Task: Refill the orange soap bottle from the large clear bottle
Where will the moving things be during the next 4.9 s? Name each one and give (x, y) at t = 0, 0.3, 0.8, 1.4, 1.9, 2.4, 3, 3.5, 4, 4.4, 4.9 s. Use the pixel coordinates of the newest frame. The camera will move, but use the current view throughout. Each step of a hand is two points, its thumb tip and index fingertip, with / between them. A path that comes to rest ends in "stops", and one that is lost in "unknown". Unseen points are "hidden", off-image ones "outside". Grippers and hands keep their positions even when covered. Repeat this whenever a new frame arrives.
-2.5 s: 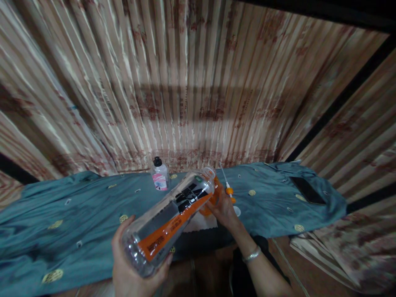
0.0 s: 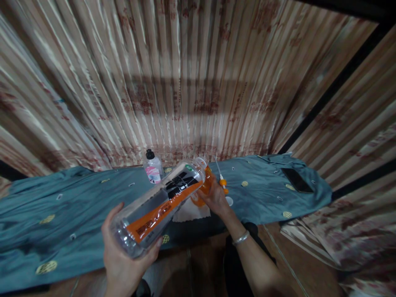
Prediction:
large clear bottle with orange and black label: (159, 206) (159, 207) (159, 207) (159, 206) (159, 206) (160, 207) (160, 207) (163, 206) (168, 205) (171, 204) (173, 204)
left hand: (156, 228)/(123, 203) (157, 229)/(124, 204) (158, 228)/(123, 203) (157, 229)/(123, 203) (159, 230)/(123, 203) (157, 229)/(123, 203) (156, 229)/(125, 205) (158, 229)/(126, 208) (160, 231)/(129, 209) (162, 238)/(131, 209) (166, 241)/(135, 209)
right hand: (196, 188)/(202, 169) (196, 188)/(203, 169) (196, 189)/(203, 169) (196, 188)/(203, 170) (196, 188)/(202, 171) (196, 188)/(203, 170) (196, 188)/(202, 170) (196, 189)/(204, 170) (198, 189)/(204, 176) (201, 191)/(208, 179) (203, 191)/(211, 180)

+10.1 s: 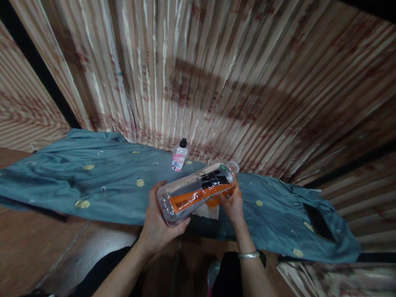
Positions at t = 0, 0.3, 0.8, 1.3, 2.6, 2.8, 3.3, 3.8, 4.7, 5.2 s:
left hand: (187, 214)/(166, 183) (186, 214)/(165, 184) (185, 214)/(165, 184) (185, 215)/(164, 184) (190, 219)/(161, 184) (189, 218)/(162, 184) (185, 217)/(163, 189) (182, 216)/(161, 188) (184, 216)/(156, 182) (183, 217)/(160, 187)

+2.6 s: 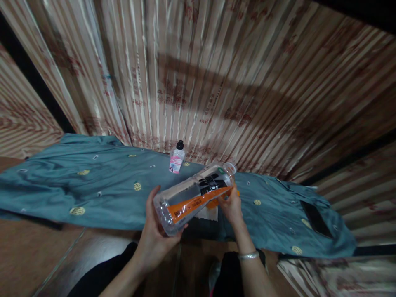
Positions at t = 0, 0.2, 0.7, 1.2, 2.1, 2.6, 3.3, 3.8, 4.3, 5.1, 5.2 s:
left hand: (189, 222)/(159, 187) (187, 221)/(160, 188) (184, 220)/(161, 192) (181, 220)/(158, 191) (183, 220)/(153, 186) stops

